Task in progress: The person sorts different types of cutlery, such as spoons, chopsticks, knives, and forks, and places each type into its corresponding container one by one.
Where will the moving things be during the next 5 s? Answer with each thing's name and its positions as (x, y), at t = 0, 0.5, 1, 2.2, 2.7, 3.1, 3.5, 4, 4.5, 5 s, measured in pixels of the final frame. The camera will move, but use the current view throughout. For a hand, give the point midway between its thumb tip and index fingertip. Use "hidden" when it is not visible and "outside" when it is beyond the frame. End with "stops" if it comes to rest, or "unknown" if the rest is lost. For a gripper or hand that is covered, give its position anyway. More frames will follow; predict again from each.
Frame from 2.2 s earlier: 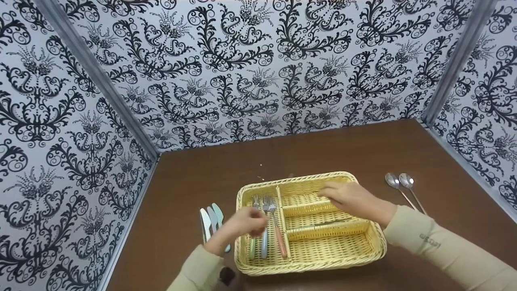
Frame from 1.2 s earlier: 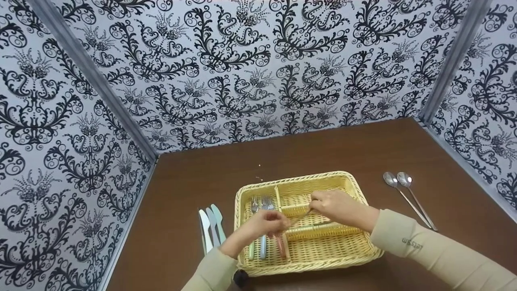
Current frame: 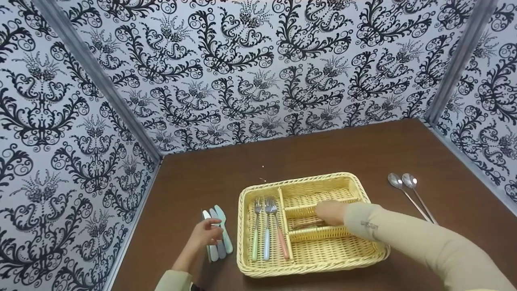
green-handled metal knife: hidden hidden hidden (205, 230) (206, 229) (204, 225) (203, 222) (272, 197) (304, 212) (305, 213)
left hand: (222, 228) (222, 231) (219, 231) (205, 246) (208, 248) unknown
right hand: (328, 221) (324, 222) (325, 218) (359, 195) (358, 197) (359, 198) (357, 197) (325, 193) (313, 205) (311, 207)

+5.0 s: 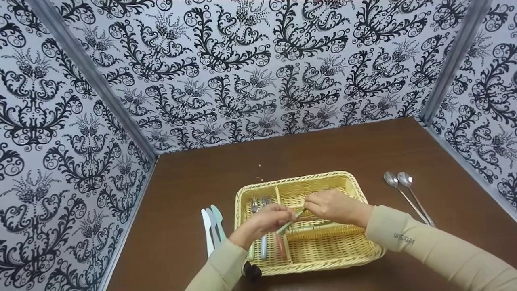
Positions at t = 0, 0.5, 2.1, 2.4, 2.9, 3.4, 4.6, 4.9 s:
green-handled metal knife: (302, 213) (314, 204) (311, 221) stops
white plastic knife: (208, 234) (208, 234) (208, 234) (206, 233) (206, 234) (204, 229) (305, 210) (309, 216)
left hand: (296, 221) (234, 204) (210, 244) (208, 245) (206, 246) (203, 239) (297, 223) (301, 226)
right hand: (309, 206) (321, 206) (323, 217) (330, 211) (338, 209) (339, 209) (296, 216) (302, 220)

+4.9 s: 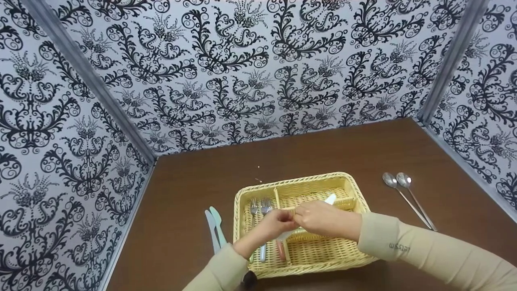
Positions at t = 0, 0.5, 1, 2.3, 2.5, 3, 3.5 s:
white plastic knife: (308, 218) (316, 243) (328, 257) (334, 261) stops
left hand: (300, 228) (253, 211) (223, 224) (208, 251) (208, 251) (215, 251) (213, 245)
right hand: (301, 222) (323, 244) (329, 258) (329, 237) (334, 234) (334, 225) (336, 220)

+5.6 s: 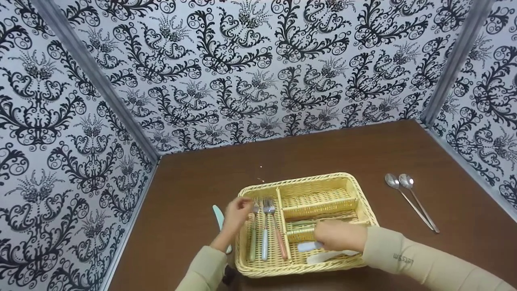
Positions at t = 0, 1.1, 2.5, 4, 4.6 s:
gray plastic knife: (317, 245) (313, 248) (331, 245) stops
mint green plastic knife: (220, 220) (223, 230) (223, 228) (226, 194) (304, 206)
left hand: (254, 204) (220, 214) (225, 239) (226, 206) (289, 220)

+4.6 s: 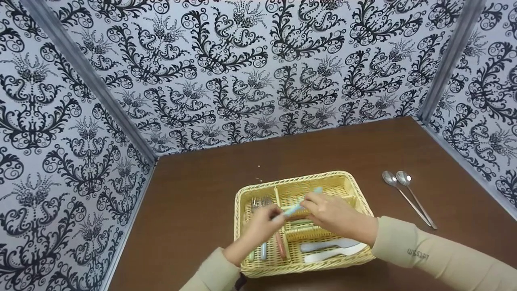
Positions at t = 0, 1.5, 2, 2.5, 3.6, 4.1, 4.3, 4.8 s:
mint green plastic knife: (301, 205) (322, 256) (321, 257) (333, 252) stops
left hand: (286, 219) (237, 204) (230, 209) (231, 230) (229, 236) stops
right hand: (306, 213) (325, 257) (329, 252) (334, 251) unknown

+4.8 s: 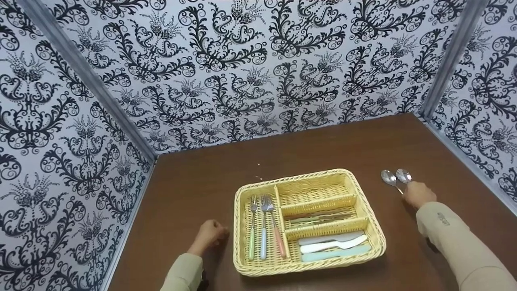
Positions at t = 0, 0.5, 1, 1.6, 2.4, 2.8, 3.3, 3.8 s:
long metal spoon: (402, 192) (394, 190) (350, 161) (312, 173) (309, 173) (312, 189) (323, 193) (318, 195)
left hand: (225, 234) (225, 221) (265, 192) (300, 184) (301, 181) (302, 190) (310, 194) (306, 194)
right hand: (410, 199) (400, 192) (351, 166) (315, 176) (311, 197) (318, 213) (324, 214) (329, 213)

